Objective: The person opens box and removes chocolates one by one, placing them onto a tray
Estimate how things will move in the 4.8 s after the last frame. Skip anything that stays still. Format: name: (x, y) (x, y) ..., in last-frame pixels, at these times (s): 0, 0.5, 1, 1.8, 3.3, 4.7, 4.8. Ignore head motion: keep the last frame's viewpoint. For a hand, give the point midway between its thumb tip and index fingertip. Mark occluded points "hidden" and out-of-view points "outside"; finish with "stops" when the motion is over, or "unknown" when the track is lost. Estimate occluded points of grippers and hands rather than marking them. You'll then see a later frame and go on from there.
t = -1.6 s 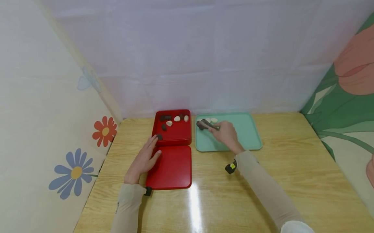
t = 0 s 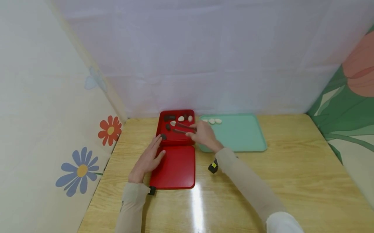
metal tongs: (186, 129) (176, 133) (173, 135) (172, 135) (184, 127) (208, 123) (209, 123)
dark chocolate: (164, 137) (164, 137) (164, 137) (164, 136) (176, 125) (200, 121) (201, 121)
right hand: (181, 131) (174, 134) (170, 137) (168, 137) (180, 129) (203, 126) (204, 126)

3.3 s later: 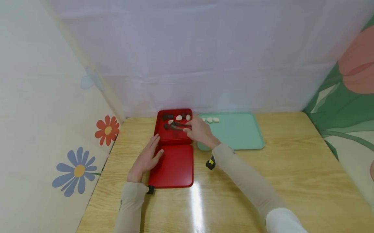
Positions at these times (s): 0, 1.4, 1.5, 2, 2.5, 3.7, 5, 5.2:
metal tongs: (182, 126) (206, 122) (207, 122) (213, 123) (219, 125) (217, 126) (197, 121) (195, 121)
dark chocolate: (174, 124) (197, 120) (198, 120) (205, 121) (210, 123) (210, 125) hidden hidden
right hand: (178, 128) (200, 125) (202, 124) (208, 125) (214, 127) (213, 128) (194, 125) (191, 125)

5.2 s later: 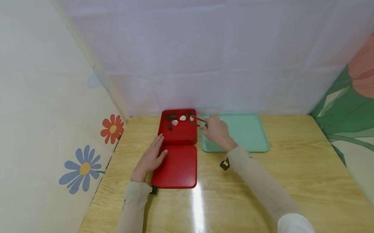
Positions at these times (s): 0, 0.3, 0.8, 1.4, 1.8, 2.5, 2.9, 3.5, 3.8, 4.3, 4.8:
metal tongs: (199, 122) (194, 123) (187, 122) (184, 122) (183, 123) (182, 123) (183, 123) (186, 122) (186, 123) (190, 123) (199, 122)
white chocolate: (175, 122) (175, 122) (175, 122) (175, 122) (175, 122) (175, 122) (175, 122) (176, 120) (176, 121) (179, 120) (185, 118)
right hand: (195, 126) (191, 124) (185, 125) (182, 126) (181, 126) (182, 128) (183, 126) (183, 125) (185, 125) (189, 125) (198, 125)

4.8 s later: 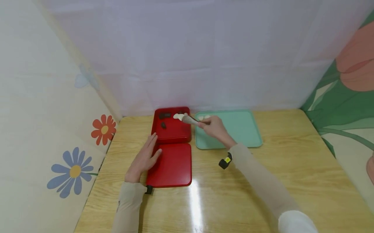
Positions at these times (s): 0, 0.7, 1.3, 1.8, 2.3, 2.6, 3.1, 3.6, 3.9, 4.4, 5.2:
metal tongs: (192, 120) (205, 122) (214, 123) (222, 121) (227, 122) (226, 124) (226, 126) (228, 122) (222, 120) (211, 118) (194, 117)
white chocolate: (178, 116) (193, 117) (202, 118) (211, 116) (216, 116) (215, 119) (215, 122) stops
right hand: (191, 123) (204, 124) (214, 125) (222, 125) (227, 125) (227, 127) (226, 129) (227, 125) (221, 124) (208, 121) (190, 121)

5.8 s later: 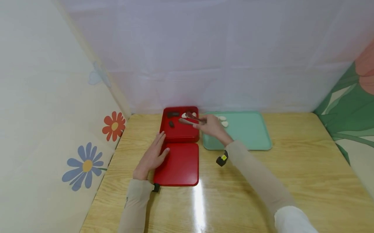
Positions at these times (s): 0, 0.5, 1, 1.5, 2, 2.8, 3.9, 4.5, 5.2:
metal tongs: (192, 120) (186, 121) (183, 122) (181, 123) (180, 125) (179, 125) (180, 124) (182, 122) (191, 124)
dark chocolate: (172, 124) (172, 124) (172, 124) (172, 124) (172, 124) (172, 123) (174, 121) (175, 118) (183, 119)
right hand: (189, 122) (183, 122) (179, 124) (176, 126) (175, 126) (175, 128) (175, 128) (179, 124) (187, 129)

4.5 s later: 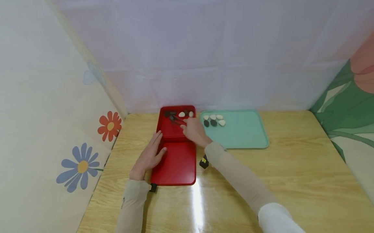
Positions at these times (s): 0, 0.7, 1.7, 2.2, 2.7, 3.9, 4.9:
metal tongs: (179, 122) (188, 124) (202, 130) (209, 132) (215, 135) stops
dark chocolate: (172, 118) (179, 118) (191, 122) (199, 124) (205, 128) stops
right hand: (175, 123) (184, 129) (198, 133) (206, 137) (211, 139) stops

